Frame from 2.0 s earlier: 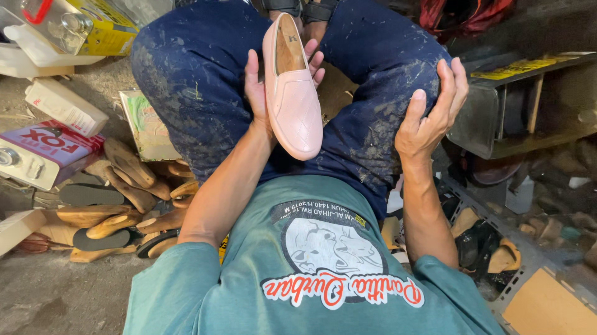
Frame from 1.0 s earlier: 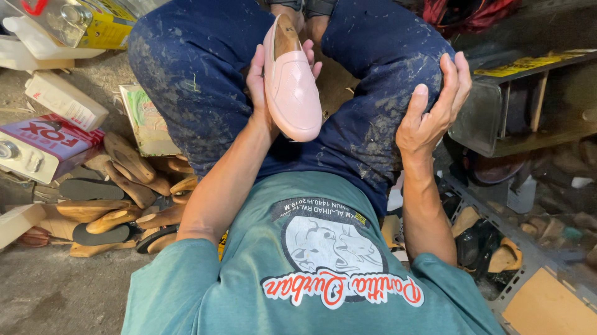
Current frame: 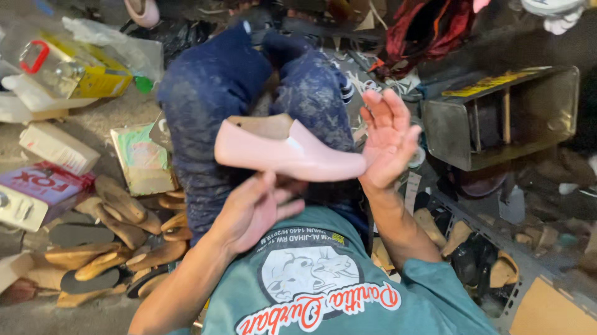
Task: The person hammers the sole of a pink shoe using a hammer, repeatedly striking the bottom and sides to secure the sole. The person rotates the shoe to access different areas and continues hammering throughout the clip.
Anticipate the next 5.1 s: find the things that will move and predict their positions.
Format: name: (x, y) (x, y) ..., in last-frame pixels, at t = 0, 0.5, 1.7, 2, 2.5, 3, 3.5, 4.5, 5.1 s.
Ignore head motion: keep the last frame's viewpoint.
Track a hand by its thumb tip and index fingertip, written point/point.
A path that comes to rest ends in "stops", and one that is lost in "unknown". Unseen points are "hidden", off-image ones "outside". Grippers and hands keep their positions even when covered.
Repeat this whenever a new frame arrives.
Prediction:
pink slip-on shoe on a wooden last: (287, 152) (271, 178) (291, 151) (296, 152) (298, 144) (301, 142) (297, 144) (303, 140) (301, 140)
cobbler's hammer with wooden handle: hidden hidden (398, 126) (417, 144) (439, 167) (445, 148) (433, 167) (447, 125) (406, 129)
left hand: (268, 183)/(283, 166) (302, 200)/(324, 179) (310, 168)/(292, 123) (337, 169)/(329, 130) (343, 153)/(334, 129) (343, 152)/(335, 132) (344, 155)/(333, 136) (348, 152)/(340, 132) (346, 149)/(337, 132)

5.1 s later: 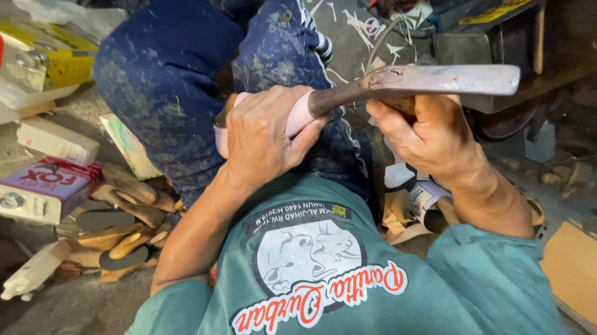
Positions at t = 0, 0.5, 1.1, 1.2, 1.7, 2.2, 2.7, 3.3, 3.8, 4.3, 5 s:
pink slip-on shoe on a wooden last: (271, 118) (273, 123) (259, 167) (260, 167) (255, 162) (246, 160) (247, 160) (236, 166) (216, 163) (208, 165) (209, 161)
cobbler's hammer with wooden handle: (399, 87) (402, 79) (403, 143) (408, 167) (389, 193) (380, 180) (386, 146) (319, 157) (312, 168) (325, 173) (267, 177)
left hand: (325, 122)/(313, 102) (321, 127)/(312, 106) (294, 198)/(283, 156) (294, 195)/(282, 155) (289, 187)/(284, 153) (274, 186)/(271, 150) (272, 186)/(269, 154) (256, 194)/(259, 156) (231, 194)/(241, 156) (209, 202)/(220, 159) (197, 208)/(209, 167)
right hand: (388, 107)/(396, 94) (394, 92)/(399, 115) (378, 158)/(387, 151) (382, 181)/(385, 164) (356, 196)/(376, 190) (357, 188)/(364, 180) (348, 167)/(348, 148) (309, 180)/(300, 152) (308, 181)/(308, 165) (288, 187)/(295, 174) (245, 189)/(255, 185)

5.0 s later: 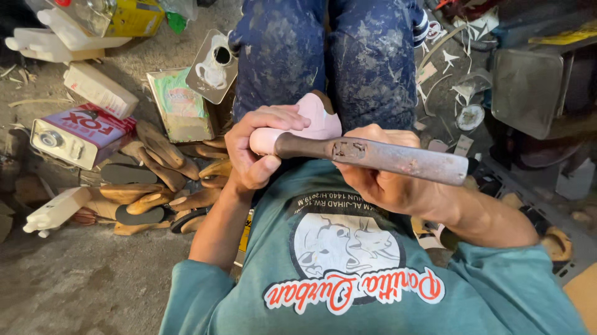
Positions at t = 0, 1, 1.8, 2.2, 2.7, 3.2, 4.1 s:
pink slip-on shoe on a wooden last: (294, 128) (371, 114) (369, 115) (366, 117) (344, 140) (345, 140) (314, 135)
cobbler's hammer with wooden handle: (359, 154) (543, 135) (489, 125) (506, 103) (540, 176) (462, 128) (448, 153)
left hand: (277, 172)/(289, 134) (413, 146)/(402, 110) (410, 143)/(406, 110) (405, 149)/(401, 116) (367, 170)/(369, 130) (360, 169)/(362, 132) (312, 170)/(323, 132)
right hand: (336, 161)/(342, 160) (500, 147)/(502, 149) (468, 143)/(466, 116) (473, 125)/(476, 139) (480, 177)/(489, 163) (436, 152)/(434, 125) (408, 160)/(411, 152)

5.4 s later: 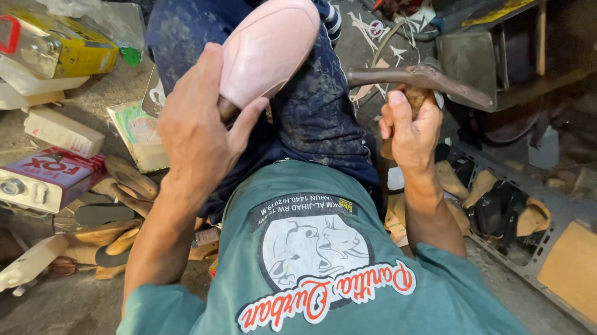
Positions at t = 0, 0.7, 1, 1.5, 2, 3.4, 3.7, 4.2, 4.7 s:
pink slip-on shoe on a wooden last: (257, 65) (256, 65) (254, 64) (256, 67) (261, 67) (261, 61) (261, 66) (263, 63) (129, 53)
cobbler's hammer with wooden handle: (418, 88) (341, 63) (316, 49) (325, 103) (324, 69) (332, 101) (376, 88) (348, 50) outside
left hand: (265, 110)/(215, 57) (271, 101)/(223, 51) (266, 96)/(221, 51) (255, 86)/(225, 52) (257, 82)/(228, 49) (255, 78)/(228, 46) (252, 75)/(230, 48) (268, 113)/(228, 51) (135, 83)/(110, 60)
right hand: (398, 98)/(397, 106) (314, 70)/(329, 53) (304, 66)/(327, 70) (309, 106)/(314, 93) (318, 82)/(322, 60) (317, 107)/(324, 97) (351, 104)/(363, 106) (337, 59)/(350, 57) outside

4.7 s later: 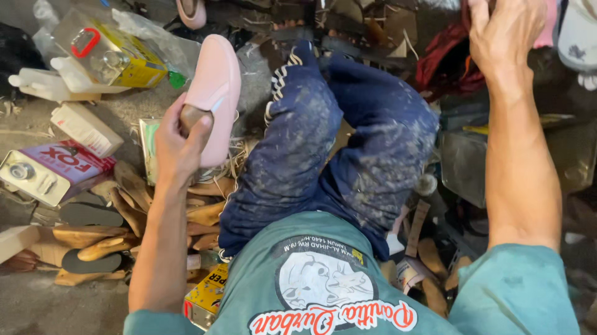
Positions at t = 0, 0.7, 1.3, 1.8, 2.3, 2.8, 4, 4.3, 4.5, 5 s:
pink slip-on shoe on a wooden last: (211, 100) (227, 52) (239, 18) (239, 18) hidden hidden hidden hidden hidden hidden
cobbler's hammer with wooden handle: (431, 71) outside (529, 62) (485, 202) (421, 180) (387, 145) (384, 194) (428, 188) (402, 164) (393, 156)
pink slip-on shoe on a wooden last: (191, 12) (197, 32) (201, 48) (332, 163) (351, 154) (336, 135) (347, 137) (346, 148) (343, 147) (341, 143)
left hand: (210, 126)/(192, 101) outside (190, 82)/(192, 85) (274, 190)/(281, 152) (343, 169)/(329, 143) (341, 163)/(329, 142) (324, 140)/(316, 134) (329, 146)/(320, 139) (327, 149)/(322, 137) (325, 151)/(320, 138)
right hand: (475, 0)/outside outside (507, 81)/(513, 65) (466, 214)/(469, 197) (406, 196)/(413, 176) (386, 155)/(392, 140) (367, 200)/(377, 187) (401, 193)/(410, 181) (389, 175)/(397, 163) (379, 167)/(390, 159)

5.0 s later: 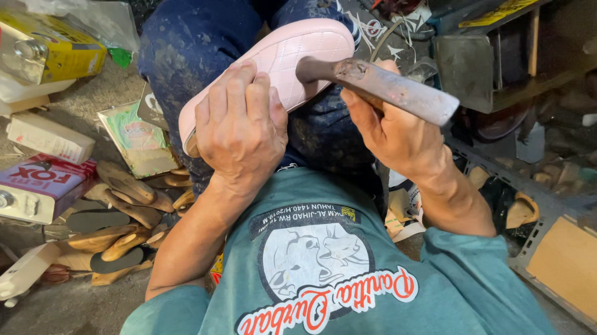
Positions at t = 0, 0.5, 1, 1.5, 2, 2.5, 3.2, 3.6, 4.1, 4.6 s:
cobbler's hammer with wooden handle: (362, 80) (362, 124) (382, 101) (458, 54) (424, 20) (376, 3) (429, 30) outside outside (493, 61)
pink slip-on shoe on a wooden last: (268, 82) (260, 83) (269, 94) (258, 90) (267, 106) (277, 111) (280, 116) (277, 117) (270, 98) (266, 72)
left hand: (272, 97)/(264, 82) (262, 81)/(250, 85) (280, 107)/(268, 91) (280, 120)/(267, 98) (303, 135)/(280, 123) (302, 146)/(292, 140) (294, 157)/(302, 146) (296, 156)/(302, 147) (295, 136)/(286, 126) (287, 100)/(265, 71)
right hand: (347, 100)/(361, 85) (344, 136)/(352, 119) (370, 110)/(373, 97) (418, 80)/(422, 55) (387, 53)/(405, 52) (385, 31)/(408, 46) (404, 60)/(415, 69) (355, 25)/(395, 49) outside/(422, 17) (460, 83)/(453, 72)

